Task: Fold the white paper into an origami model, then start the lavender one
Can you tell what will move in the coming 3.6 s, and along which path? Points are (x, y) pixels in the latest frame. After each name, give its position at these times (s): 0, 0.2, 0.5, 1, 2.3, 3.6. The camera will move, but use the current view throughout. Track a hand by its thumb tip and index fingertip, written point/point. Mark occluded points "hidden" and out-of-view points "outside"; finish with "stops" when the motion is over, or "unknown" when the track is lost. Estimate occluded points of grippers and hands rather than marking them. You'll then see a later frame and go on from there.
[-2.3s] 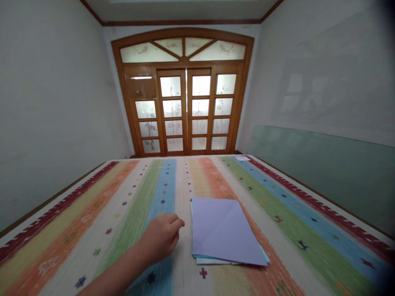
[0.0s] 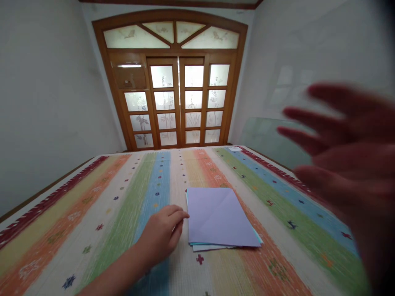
lavender paper sheet: (217, 215) (217, 215) (217, 216) (203, 218) (187, 214) (189, 213)
turquoise paper sheet: (199, 244) (199, 244) (259, 240) (223, 248) (193, 180) (87, 210)
creased white paper sheet: (207, 248) (207, 248) (205, 249) (218, 251) (158, 190) hidden
left hand: (182, 222)/(192, 218) (188, 243)/(195, 225) (199, 261)/(202, 235) (186, 247)/(188, 241) (164, 204)/(165, 205) (75, 205)/(71, 196)

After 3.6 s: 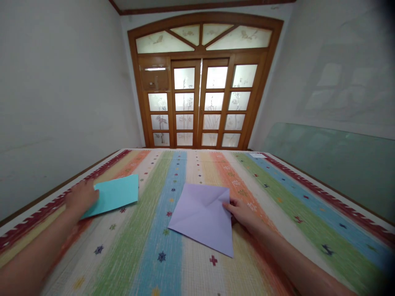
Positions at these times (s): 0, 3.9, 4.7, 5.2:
lavender paper sheet: (204, 214) (111, 195) (110, 194) (105, 197)
turquoise paper sheet: (114, 194) (107, 199) stops
left hand: (105, 188)/(103, 181) (172, 200)/(171, 194) (143, 194)/(139, 194) (136, 192)/(136, 191)

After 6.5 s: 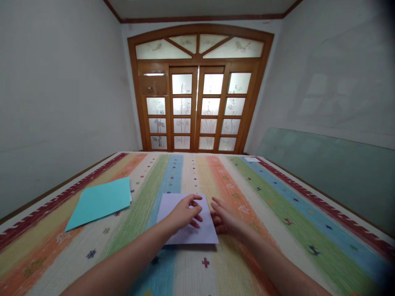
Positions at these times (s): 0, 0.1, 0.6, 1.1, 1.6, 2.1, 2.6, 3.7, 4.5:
lavender paper sheet: (188, 220) (187, 221) (189, 214) (186, 215) (182, 212) (179, 215) (193, 229) (120, 184) (113, 189)
creased white paper sheet: (131, 197) (131, 197) (131, 197) (131, 197) (131, 197) (131, 197) (131, 197) (131, 197) (77, 222)
left hand: (200, 207)/(201, 199) (189, 205)/(191, 201) (164, 201)/(162, 191) (168, 201)/(169, 196) (165, 200)/(166, 194) (165, 203)/(163, 193) (169, 199)/(173, 197) (99, 192)/(99, 183) (125, 205)/(124, 202)
right hand: (212, 202)/(213, 198) (210, 207)/(213, 198) (212, 214)/(210, 201) (219, 210)/(215, 197) (214, 222)/(205, 208) (213, 216)/(210, 218) (224, 205)/(220, 207) (221, 202)/(216, 199) (222, 203)/(217, 205)

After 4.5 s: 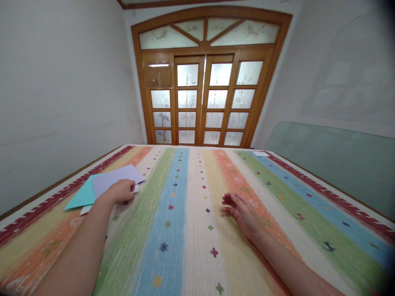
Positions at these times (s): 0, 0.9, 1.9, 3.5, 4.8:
creased white paper sheet: (88, 209) (141, 166) (210, 224) (206, 232) (202, 225)
left hand: (133, 195)/(132, 192) (141, 167)/(136, 169) (194, 205)/(196, 196) (177, 200)/(183, 203) (206, 235)/(203, 202)
right hand: (232, 195)/(226, 197) (226, 199)/(223, 202) (223, 204)/(231, 184) (224, 209)/(218, 208) (213, 198)/(209, 197)

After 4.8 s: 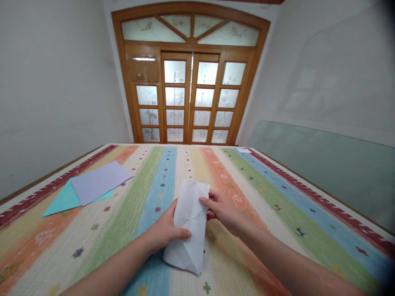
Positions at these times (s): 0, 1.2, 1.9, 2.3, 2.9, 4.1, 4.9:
creased white paper sheet: (189, 227) (181, 251) (183, 249) (184, 249) (184, 249) (188, 251) (188, 247)
left hand: (193, 236)/(191, 201) (181, 209)/(181, 201) (182, 205)/(183, 204) (183, 207)/(184, 205) (185, 209)/(186, 205) (175, 197)/(174, 207) (183, 210)/(185, 213)
right hand: (199, 198)/(196, 197) (185, 219)/(185, 226) (190, 211)/(191, 218) (195, 207)/(196, 217) (195, 205)/(192, 214) (196, 205)/(194, 214) (193, 206)/(191, 215)

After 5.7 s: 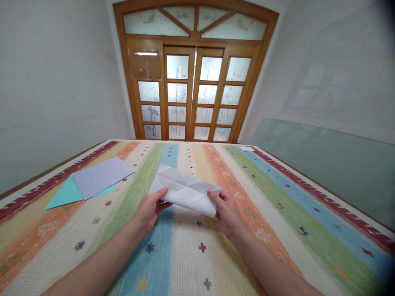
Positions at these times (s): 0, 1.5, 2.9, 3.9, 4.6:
creased white paper sheet: (185, 190) (188, 244) (196, 246) (192, 243) (190, 241)
left hand: (168, 190)/(168, 185) (184, 204)/(182, 214) (185, 206)/(183, 213) (179, 197)/(177, 207) (178, 195)/(175, 204)
right hand: (209, 191)/(206, 190) (194, 207)/(191, 201) (193, 207)/(188, 203) (203, 196)/(202, 208) (197, 202)/(193, 210)

